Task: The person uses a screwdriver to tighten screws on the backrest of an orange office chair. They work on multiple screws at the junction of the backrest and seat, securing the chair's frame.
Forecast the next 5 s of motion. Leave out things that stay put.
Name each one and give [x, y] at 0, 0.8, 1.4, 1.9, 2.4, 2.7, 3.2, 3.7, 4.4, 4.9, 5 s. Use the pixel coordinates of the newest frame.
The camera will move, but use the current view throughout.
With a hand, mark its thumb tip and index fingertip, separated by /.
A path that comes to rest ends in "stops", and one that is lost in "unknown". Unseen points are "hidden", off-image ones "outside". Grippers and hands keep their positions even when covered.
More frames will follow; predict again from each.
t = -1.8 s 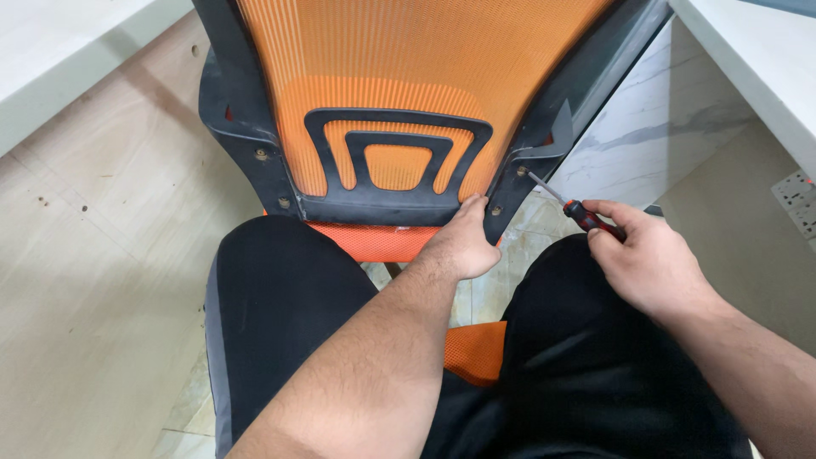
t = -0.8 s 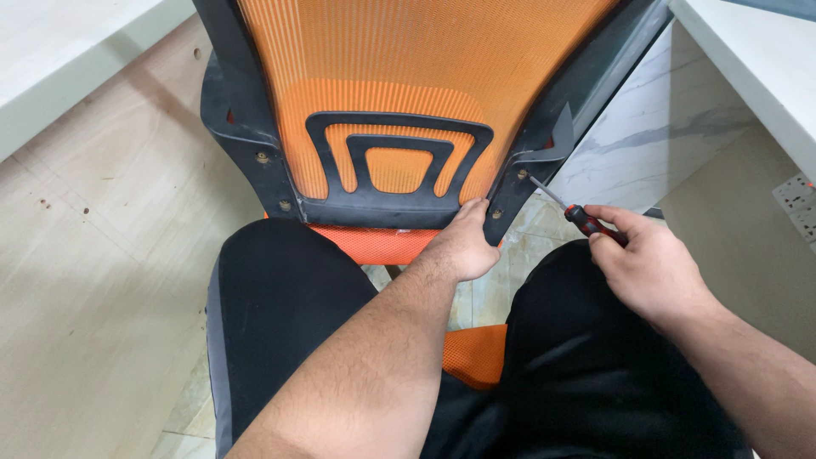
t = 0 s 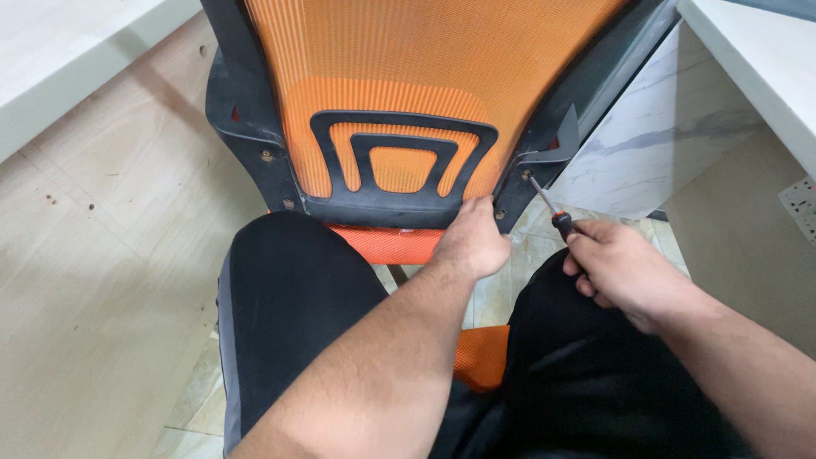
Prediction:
left hand: [507, 237]/[485, 193] [571, 212]/[560, 234] [572, 214]/[567, 232] [568, 220]/[571, 227] [568, 221]/[570, 231] [578, 218]/[574, 229] [569, 217]/[567, 230] [574, 217]/[566, 231] stops
right hand: [566, 235]/[558, 252] [582, 240]/[569, 252] [572, 235]/[557, 250] [568, 251]/[566, 245] [572, 240]/[563, 254] [572, 238]/[567, 247] [580, 236]/[565, 254] [574, 238]/[560, 249] [569, 252]/[567, 256] [548, 253]/[559, 249] [554, 252]/[556, 254]

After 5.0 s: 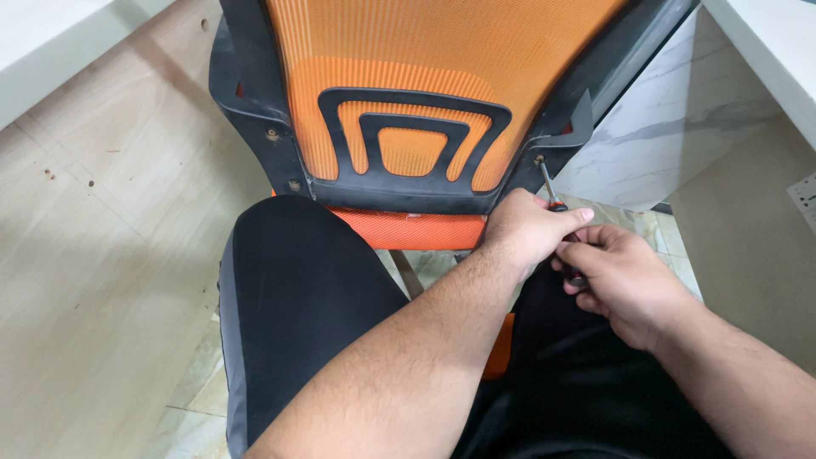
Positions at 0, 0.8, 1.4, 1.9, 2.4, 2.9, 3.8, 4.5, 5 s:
red and black screwdriver: [562, 214] [565, 224] [561, 233] [558, 227] [560, 225] [566, 218] [566, 223] [558, 224] [575, 224]
orange mesh office chair: [417, 103] [417, 103] [419, 103] [425, 102] [428, 106] [432, 109] [423, 115] [420, 109] [428, 119]
left hand: [585, 214]/[566, 226] [564, 205]/[564, 224] [487, 240]/[486, 199] [484, 233]/[485, 202] [458, 211]/[433, 178] [442, 221]/[433, 181] [435, 223]/[415, 180] [432, 210]/[413, 175] [564, 230]/[545, 200]
right hand: [560, 247]/[561, 249] [571, 238]/[566, 241] [575, 248]/[573, 257] [578, 248]/[577, 240] [576, 249]/[575, 229] [584, 239]/[575, 223] [583, 244]/[575, 223] [580, 244]/[572, 232] [605, 232]/[588, 223]

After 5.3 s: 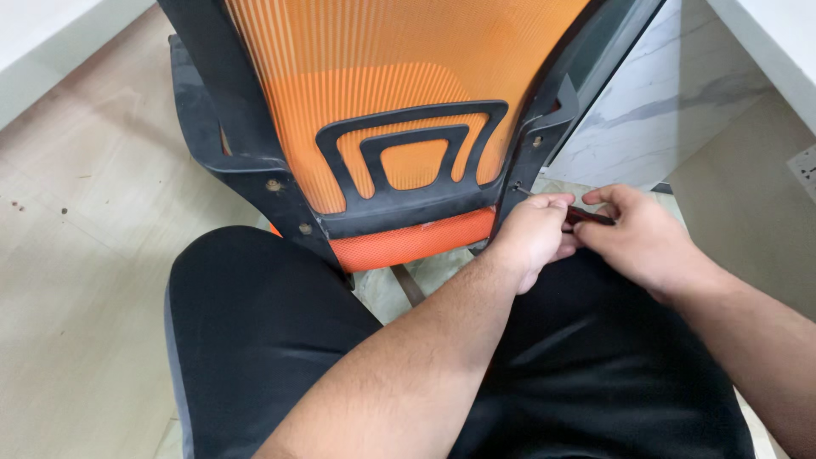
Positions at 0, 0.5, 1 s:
left hand: [563, 202]/[576, 199] [570, 213]/[573, 223] [569, 200]/[577, 217]

